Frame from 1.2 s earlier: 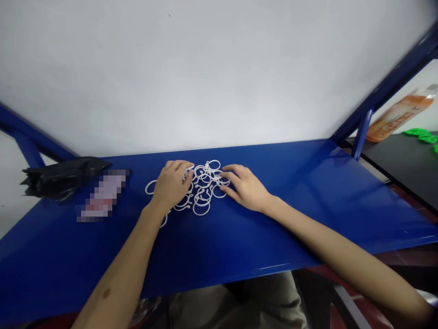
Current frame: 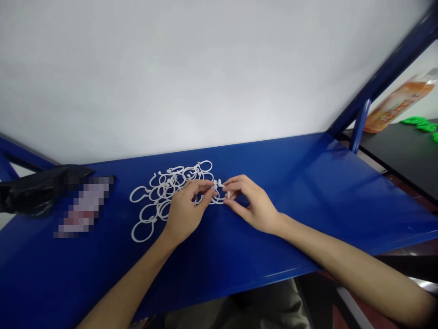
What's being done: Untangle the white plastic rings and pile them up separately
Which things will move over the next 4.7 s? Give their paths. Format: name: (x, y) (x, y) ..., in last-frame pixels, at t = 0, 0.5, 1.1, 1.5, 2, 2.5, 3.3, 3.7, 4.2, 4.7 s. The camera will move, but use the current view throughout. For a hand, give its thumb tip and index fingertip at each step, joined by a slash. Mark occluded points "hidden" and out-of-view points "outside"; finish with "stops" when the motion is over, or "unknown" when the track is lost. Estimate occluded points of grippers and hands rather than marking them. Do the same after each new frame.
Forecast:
white plastic ring: (222, 192) (226, 207) (243, 187) (273, 170) (273, 167) stops
white plastic ring: (217, 196) (217, 196) (221, 193) (220, 190) (233, 197) (231, 214) (272, 169) (272, 169) (276, 173) (276, 173)
left hand: (212, 189)/(213, 185) (220, 195)/(219, 192) (224, 198)/(223, 190) (217, 197)/(220, 197) (226, 203)/(223, 188) (224, 201)/(218, 202) (217, 201)/(212, 182) (217, 200)/(216, 186) (218, 204)/(219, 194) (219, 204)/(217, 191)
right hand: (227, 200)/(224, 190) (226, 201)/(224, 203) (243, 181)/(239, 182) (268, 163)/(267, 159) (233, 190)/(228, 191) (227, 206)/(224, 209) (270, 160)/(269, 157) (266, 160)/(265, 157) (230, 196)/(229, 191) (229, 198)/(225, 190)

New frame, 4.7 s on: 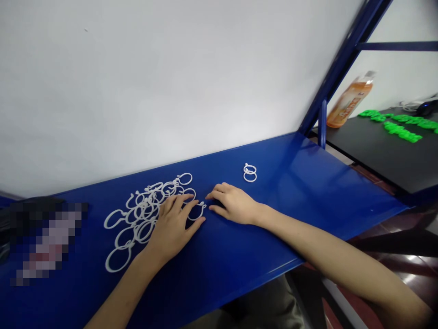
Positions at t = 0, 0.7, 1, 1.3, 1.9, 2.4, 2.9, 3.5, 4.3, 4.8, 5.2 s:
white plastic ring: (196, 211) (198, 213) (199, 213) (196, 212) (206, 211) (210, 223) (210, 222) (210, 225) (248, 173) (239, 176) (239, 176)
left hand: (201, 215)/(199, 202) (205, 218)/(202, 200) (205, 219)/(205, 202) (205, 218)/(198, 200) (203, 217)/(198, 202) (202, 216)/(200, 212) (199, 215)/(200, 216) (205, 220)/(200, 223) (193, 207)/(191, 201) (201, 213)/(205, 214) (202, 213)/(197, 196)
right hand: (210, 208)/(207, 200) (205, 216)/(204, 209) (207, 212)/(208, 216) (203, 214)/(205, 200) (207, 205)/(205, 206) (206, 213)/(204, 217) (206, 213)/(204, 216) (206, 216)/(203, 220) (249, 166)/(245, 163) (207, 206)/(204, 197) (213, 199)/(209, 199)

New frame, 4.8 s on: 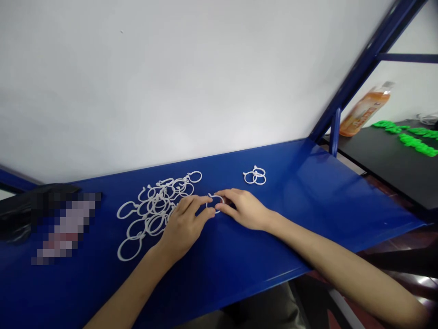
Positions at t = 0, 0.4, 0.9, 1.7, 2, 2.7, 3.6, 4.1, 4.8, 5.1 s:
white plastic ring: (216, 204) (220, 205) (221, 222) (251, 173) (249, 176) stops
white plastic ring: hidden hidden hidden hidden (201, 194) (218, 201) (222, 222) (253, 171) stops
white plastic ring: (195, 177) (195, 177) (195, 177) (195, 177) (195, 177) (195, 177) (195, 177) (195, 177) (222, 200) (223, 204)
left hand: (210, 211)/(214, 213) (211, 211)/(207, 195) (213, 216)/(212, 215) (195, 202)/(192, 197) (199, 202)/(199, 199) (211, 214)/(215, 206) (207, 210)/(205, 220) (206, 193)/(201, 187) (216, 210)/(219, 210) (220, 210)/(216, 202)
right hand: (216, 205)/(213, 196) (222, 198)/(219, 198) (217, 215)/(216, 216) (251, 168)/(247, 165) (253, 165)/(251, 166) (223, 198)/(215, 192) (216, 215)/(213, 218) (252, 166)/(246, 164) (230, 183)/(225, 183) (221, 196)/(214, 200)

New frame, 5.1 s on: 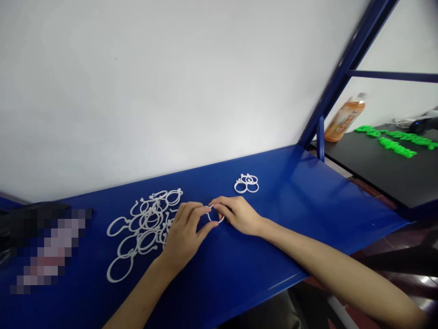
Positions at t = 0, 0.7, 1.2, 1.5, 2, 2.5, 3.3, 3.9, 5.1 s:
white plastic ring: (216, 214) (212, 229) (212, 225) (212, 227) (244, 175) (239, 178) (239, 178) (239, 178) hidden
white plastic ring: hidden hidden hidden hidden (193, 203) (203, 216) (218, 210) (212, 216) (244, 175)
white plastic ring: hidden hidden hidden hidden hidden (200, 213) (189, 208) hidden (199, 214)
left hand: (214, 220)/(210, 212) (199, 210)/(200, 212) (204, 213)/(201, 219) (203, 214)/(201, 212) (196, 213)/(199, 212) (199, 210)/(201, 206) (198, 208)/(195, 208) (206, 212)/(205, 214) (205, 220)/(205, 209)
right hand: (214, 205)/(208, 210) (209, 219)/(203, 223) (211, 218)/(203, 219) (211, 220)/(201, 218) (245, 170)/(242, 171) (237, 175)/(232, 170) (214, 203)/(217, 205) (215, 203)/(209, 200) (246, 170)/(244, 166)

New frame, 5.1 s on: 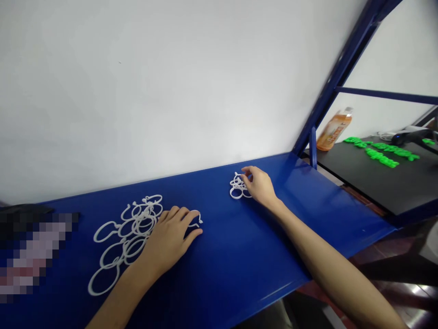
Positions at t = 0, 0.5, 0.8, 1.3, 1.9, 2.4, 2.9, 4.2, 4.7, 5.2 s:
white plastic ring: (240, 180) (233, 180) (230, 179) (230, 179) (230, 179) (230, 179) (230, 179) hidden hidden hidden
white plastic ring: (194, 219) (196, 218) (199, 215) (205, 228) (205, 226) (214, 210) (242, 183) stops
white plastic ring: hidden hidden hidden hidden hidden hidden (183, 218) (204, 221) (203, 226) (195, 225)
left hand: (200, 226)/(200, 214) (204, 223)/(208, 221) (198, 215)/(199, 215) (200, 215)/(201, 217) (200, 213)/(193, 217) (200, 219)/(197, 215) (188, 226)/(196, 221) (199, 216)/(200, 220) (197, 215)/(206, 213) (203, 222)/(210, 207)
right hand: (243, 175)/(241, 172) (236, 177)/(235, 179) (204, 227)/(204, 221) (206, 220)/(205, 221) (209, 219)/(207, 218) (218, 203)/(212, 204) (239, 178)/(238, 175) (215, 207)/(208, 207) (216, 210)/(209, 208) (207, 219)/(214, 221)

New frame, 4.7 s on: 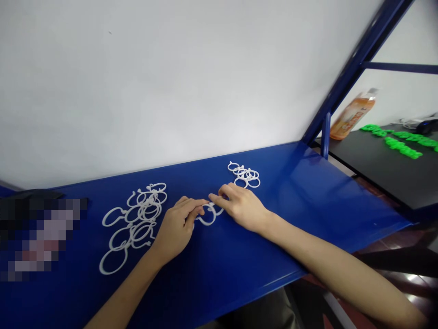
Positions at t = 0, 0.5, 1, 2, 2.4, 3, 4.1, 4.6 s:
white plastic ring: (216, 208) (220, 211) (208, 210) (241, 173) (231, 174) (227, 176) stops
white plastic ring: (207, 215) (199, 214) (199, 212) (200, 211) (206, 209) (212, 217) (239, 174) (238, 175)
white plastic ring: hidden hidden hidden hidden hidden hidden (185, 226) (199, 212)
left hand: (201, 204)/(209, 203) (207, 211)/(214, 197) (206, 206)/(204, 202) (206, 215)/(202, 198) (209, 215)/(207, 190) (207, 211)/(208, 212) (184, 216)/(195, 209) (195, 205)/(193, 208)
right hand: (220, 199)/(212, 197) (211, 208)/(218, 210) (212, 206)/(209, 202) (239, 170)/(236, 168) (232, 174)/(230, 169) (211, 206)/(206, 214) (237, 172)/(231, 168) (234, 173)/(230, 169)

